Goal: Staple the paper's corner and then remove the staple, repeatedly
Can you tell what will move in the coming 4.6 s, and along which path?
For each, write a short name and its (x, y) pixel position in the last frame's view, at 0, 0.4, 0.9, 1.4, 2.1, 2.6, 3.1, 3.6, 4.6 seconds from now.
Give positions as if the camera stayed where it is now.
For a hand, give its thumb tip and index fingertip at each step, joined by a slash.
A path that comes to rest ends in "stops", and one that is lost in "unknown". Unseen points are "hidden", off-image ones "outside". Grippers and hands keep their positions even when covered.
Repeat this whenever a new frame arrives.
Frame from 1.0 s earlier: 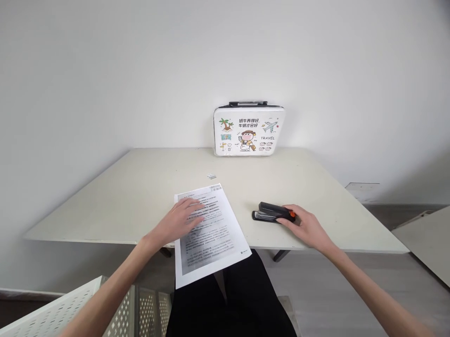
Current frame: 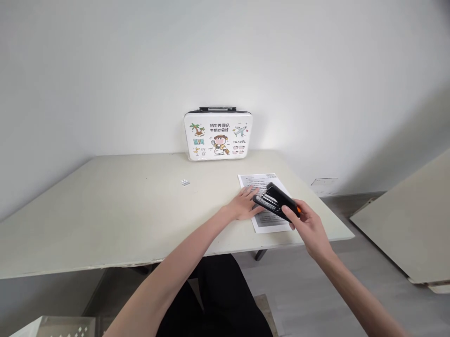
printed paper sheets: (254, 213) (269, 202) stops
black stapler with orange button: (278, 202) (265, 204) (214, 217) (206, 218) (207, 219) (205, 220) (191, 234) (201, 231) (183, 199)
silver staple strip: hidden hidden hidden hidden hidden hidden hidden (176, 227) (166, 223)
right hand: (284, 207)/(284, 203) (269, 208)/(270, 203) (219, 218)/(221, 213) (221, 213)/(216, 212) (223, 213)/(216, 213) (212, 225)/(213, 216) (216, 236)/(198, 239) (229, 233)/(210, 232) (189, 201)/(192, 194)

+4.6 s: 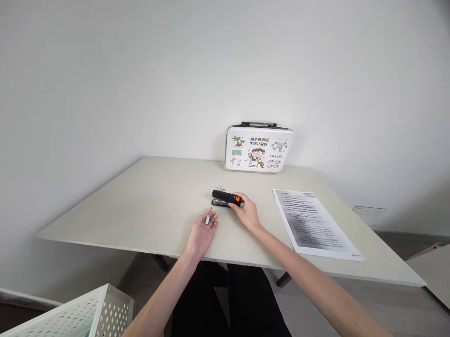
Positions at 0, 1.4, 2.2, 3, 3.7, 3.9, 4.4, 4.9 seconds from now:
black stapler with orange button: (227, 199) (211, 182) stops
silver staple strip: (208, 219) (211, 216) hidden (341, 206) stops
left hand: (210, 215)/(210, 209) (206, 209)/(215, 205) (207, 208)/(213, 202) (218, 218)/(217, 212) (193, 209)/(193, 201) stops
right hand: (231, 202)/(233, 196) (207, 223)/(207, 216) (334, 205)/(330, 200) (348, 225)/(348, 217) (341, 226)/(340, 218) stops

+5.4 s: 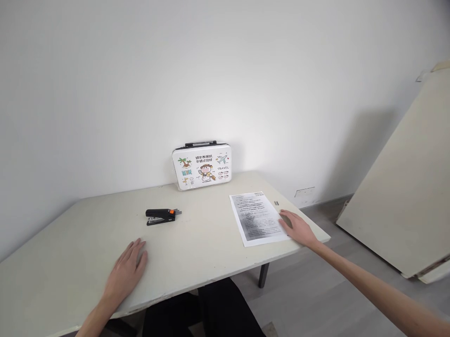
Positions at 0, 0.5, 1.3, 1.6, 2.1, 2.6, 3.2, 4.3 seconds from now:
printed paper sheets: (258, 217) (258, 217) (256, 225) (245, 237) (200, 272) (156, 277) (157, 272) (152, 267)
left hand: (145, 255)/(145, 244) (145, 254)/(145, 244) (145, 255)/(146, 244) (145, 255)/(145, 244) (145, 253)/(146, 246) (148, 255)/(143, 244) (172, 241)/(167, 231) unknown
right hand: (281, 220)/(279, 215) (282, 221)/(279, 215) (278, 227)/(269, 220) (268, 237)/(258, 229) (228, 262)/(217, 253) (189, 278)/(181, 266) (184, 278)/(178, 260) (204, 253)/(198, 243)

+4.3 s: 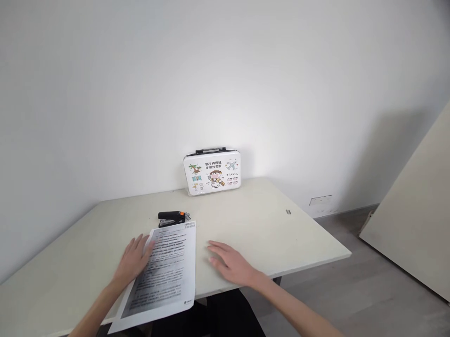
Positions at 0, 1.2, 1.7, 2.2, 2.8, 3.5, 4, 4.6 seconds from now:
black stapler with orange button: (172, 218) (172, 218) (172, 218) (172, 218) (180, 211) (245, 243) (243, 244) (243, 246)
right hand: (212, 259)/(207, 248) (233, 243)/(230, 243) (236, 241)/(231, 243) (237, 240)/(233, 243) (238, 239)/(233, 242) (251, 229)/(246, 232) (252, 230)/(246, 234) (243, 248)/(243, 241)

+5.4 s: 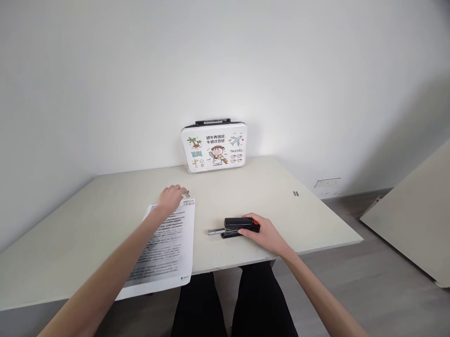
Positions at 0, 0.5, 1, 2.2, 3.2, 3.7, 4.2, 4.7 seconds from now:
silver staple strip: (187, 190) (188, 190) (199, 209) (215, 231) (217, 230) (220, 230) (215, 230) (215, 228)
left hand: (185, 196)/(188, 196) (194, 191)/(192, 195) (202, 203)/(205, 210) (217, 232)/(222, 228) (217, 233)/(222, 229) (217, 232)/(224, 229) (214, 224)/(216, 226) (213, 228)/(216, 225)

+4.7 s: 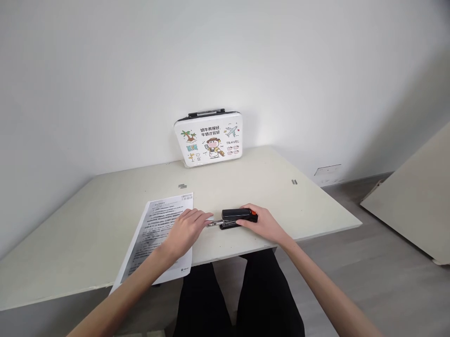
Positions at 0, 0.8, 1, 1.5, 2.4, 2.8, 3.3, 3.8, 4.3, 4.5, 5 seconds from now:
printed paper sheets: (160, 237) (160, 237) (160, 237) (160, 237) (160, 237) (160, 237) (156, 241) (166, 269) (190, 280) (186, 281) (192, 285)
left hand: (209, 221)/(213, 218) (213, 222)/(214, 223) (214, 222)/(214, 223) (208, 227)/(209, 226) (226, 227)/(219, 221) (182, 190)/(182, 189) (170, 199)/(168, 198) (189, 209)/(186, 209) (206, 219)/(205, 216) (203, 219)/(204, 215) (214, 255)/(221, 236)

